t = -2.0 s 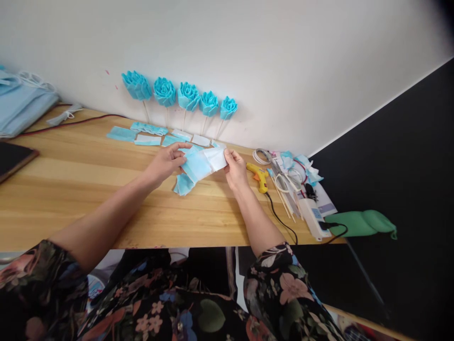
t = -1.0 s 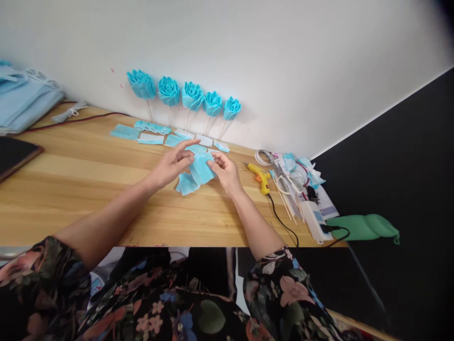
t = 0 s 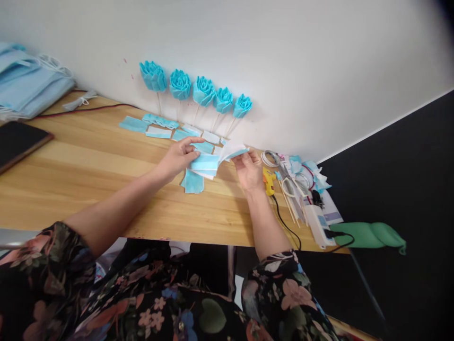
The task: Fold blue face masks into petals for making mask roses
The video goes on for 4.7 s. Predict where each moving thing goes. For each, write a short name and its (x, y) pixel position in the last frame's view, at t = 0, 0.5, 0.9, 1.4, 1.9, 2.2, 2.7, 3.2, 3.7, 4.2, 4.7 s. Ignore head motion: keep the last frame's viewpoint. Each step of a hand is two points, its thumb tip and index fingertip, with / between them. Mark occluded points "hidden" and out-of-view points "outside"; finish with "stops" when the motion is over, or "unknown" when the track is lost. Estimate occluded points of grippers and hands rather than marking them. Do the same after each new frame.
blue mask square with white back: (233, 151) (261, 164) (231, 187) (209, 188) (209, 171) (206, 160) (205, 153) (207, 162) (203, 157) stops
small stack of blue mask squares: (204, 165) (210, 176) (200, 183) stops
left hand: (202, 154)/(206, 143) (207, 160)/(213, 152) (200, 170)/(208, 162) (200, 153)/(204, 148) (211, 159)/(209, 165) (205, 156)/(202, 159) (200, 148)/(199, 151) (210, 156)/(205, 160) (204, 151)/(202, 155) stops
right hand: (243, 151)/(240, 153) (271, 150)/(254, 152) (230, 172)/(223, 177) (216, 178)/(213, 179) (213, 160)/(213, 166) (227, 150)/(214, 161) (224, 153)/(215, 160) (216, 158)/(216, 163) (220, 156)/(214, 162) (217, 160)/(213, 160) (216, 160)/(213, 161)

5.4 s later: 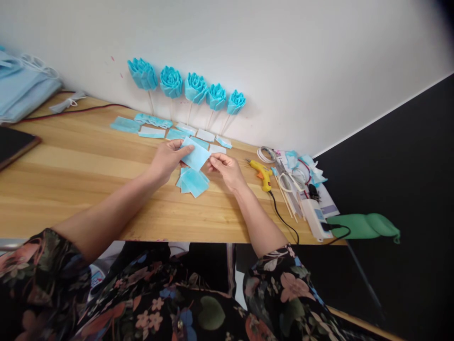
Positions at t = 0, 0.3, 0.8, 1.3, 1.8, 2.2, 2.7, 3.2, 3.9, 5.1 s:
blue mask square with white back: (196, 154) (196, 154) (196, 156) (197, 157) (198, 157) (203, 164) (215, 153) (212, 158) (207, 165) (207, 166)
left hand: (196, 147)/(194, 150) (196, 147)/(194, 151) (196, 149)/(193, 152) (198, 151)/(195, 154) (199, 150)/(196, 153) (205, 160)/(202, 162) (202, 157)/(198, 161) (202, 152)/(198, 155) (204, 158)/(203, 157) (199, 153)/(197, 156)
right hand: (209, 158)/(208, 160) (210, 157)/(208, 160) (208, 158)/(206, 161) (208, 159)/(208, 165) (224, 146)/(212, 151) (210, 157)/(210, 161) (226, 149)/(225, 153) (219, 152)/(220, 156) (211, 163)/(211, 167) (215, 161)/(215, 165)

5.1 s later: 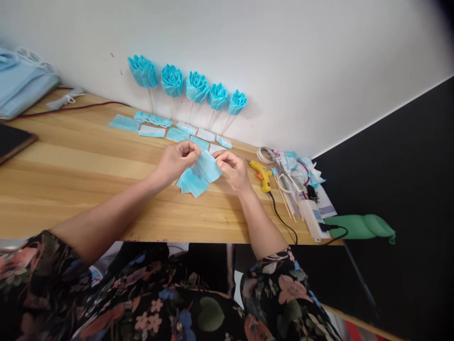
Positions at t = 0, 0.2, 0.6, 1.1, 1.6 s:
blue mask square with white back: (208, 167) (211, 164) (217, 156) (220, 154) (221, 152)
left hand: (200, 153)/(198, 156) (195, 149)/(194, 151) (192, 145)/(190, 149) (193, 143)/(188, 149) (189, 133)/(192, 143)
right hand: (216, 161)/(216, 165) (219, 159)/(220, 164) (227, 155)/(227, 159) (228, 154)/(229, 157) (232, 150)/(232, 154)

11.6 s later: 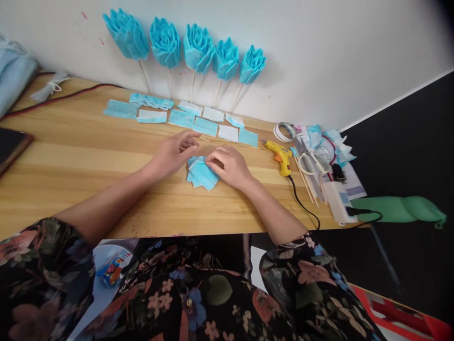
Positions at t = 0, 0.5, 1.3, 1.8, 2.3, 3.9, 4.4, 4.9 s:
wooden stick with blue tip: (304, 178) (304, 178) (304, 178) (304, 178) hidden (188, 142) (125, 129) (76, 184)
plain wooden stick: (309, 184) (309, 184) (309, 184) (309, 184) hidden (219, 144) (298, 126) (326, 185)
left hand: (199, 147)/(201, 136) (200, 154)/(204, 140) (202, 155)/(204, 138) (207, 159)/(211, 140) (197, 153)/(205, 145) (193, 136)/(198, 146) (121, 112)/(134, 127) (98, 160)/(114, 164)
right hand: (207, 161)/(207, 164) (217, 154)/(210, 150) (215, 155)/(208, 146) (201, 169)/(197, 146) (292, 140)/(288, 140) (207, 146)/(204, 137) (291, 126)/(287, 121) (325, 160)/(320, 156)

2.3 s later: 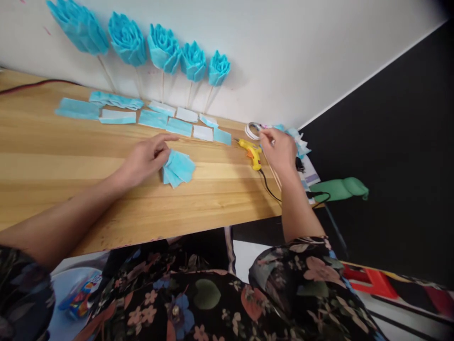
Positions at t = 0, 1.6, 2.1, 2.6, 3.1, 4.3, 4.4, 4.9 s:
wooden stick with blue tip: hidden (162, 142) (84, 129) (21, 195) (112, 184) (64, 179) (20, 182) outside
plain wooden stick: hidden (193, 143) (263, 125) (289, 175) hidden hidden hidden hidden
left hand: (172, 153)/(179, 144) (165, 135)/(172, 146) (78, 110)/(95, 126) (50, 164)/(73, 169) (118, 185)/(131, 180) (103, 168)/(113, 169) (71, 168)/(81, 168) (32, 187)/(47, 192)
right hand: (259, 138)/(256, 138) (181, 145)/(178, 137) (257, 125)/(254, 121) (287, 154)/(284, 151) (134, 175)/(130, 137) (176, 147)/(161, 155) (180, 141)/(170, 148) (179, 156)/(179, 159)

